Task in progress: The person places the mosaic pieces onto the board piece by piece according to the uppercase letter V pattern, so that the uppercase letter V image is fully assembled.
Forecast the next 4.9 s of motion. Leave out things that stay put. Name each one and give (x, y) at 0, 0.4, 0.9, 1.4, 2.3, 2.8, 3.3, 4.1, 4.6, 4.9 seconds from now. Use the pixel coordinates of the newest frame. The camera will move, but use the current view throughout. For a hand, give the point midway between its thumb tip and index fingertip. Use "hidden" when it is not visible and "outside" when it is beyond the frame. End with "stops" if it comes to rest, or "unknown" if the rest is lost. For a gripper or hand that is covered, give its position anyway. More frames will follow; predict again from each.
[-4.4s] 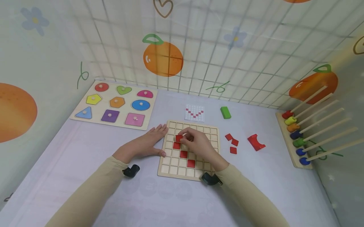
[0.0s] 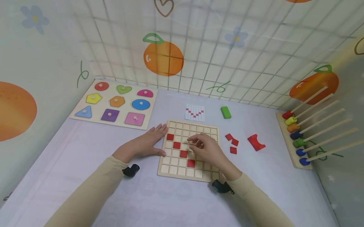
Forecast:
red square mosaic tile: (233, 150) (233, 150) (233, 150) (233, 150) (234, 150) (233, 149) (232, 149) (223, 149) (213, 154) (207, 156)
right hand: (187, 144) (198, 146) (218, 146) (231, 148) (232, 151) (233, 149) (232, 148) (223, 150) (213, 154) (206, 157)

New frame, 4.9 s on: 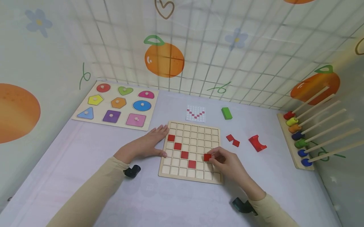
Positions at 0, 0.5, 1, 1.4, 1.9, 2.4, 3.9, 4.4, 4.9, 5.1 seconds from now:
red square mosaic tile: (208, 157) (203, 157) stops
right hand: (207, 158) (202, 158) (200, 158) (198, 158) (198, 158) (202, 158) (234, 145) stops

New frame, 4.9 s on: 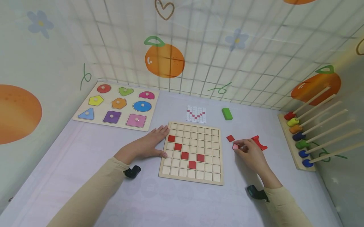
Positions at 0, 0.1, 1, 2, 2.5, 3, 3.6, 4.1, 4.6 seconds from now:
red square mosaic tile: (235, 147) (236, 147) (234, 147) (224, 149) (216, 151) (212, 151) (208, 151) stops
right hand: (234, 147) (234, 147) (234, 146) (224, 148) (216, 150) (211, 151) (208, 151) stops

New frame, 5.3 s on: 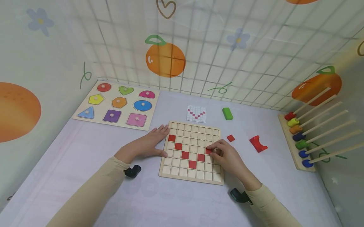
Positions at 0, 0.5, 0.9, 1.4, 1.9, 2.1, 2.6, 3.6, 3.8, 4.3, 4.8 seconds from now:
right hand: (207, 152) (207, 151) (210, 152) (214, 153) (220, 151) (224, 148) (230, 139) stops

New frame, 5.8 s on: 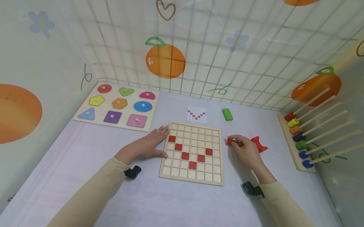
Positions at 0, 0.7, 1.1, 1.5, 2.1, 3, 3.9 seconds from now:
red square mosaic tile: (230, 142) (228, 143) (224, 144) (220, 145) (217, 145) stops
right hand: (229, 140) (228, 142) (224, 143) (219, 143) (217, 144) stops

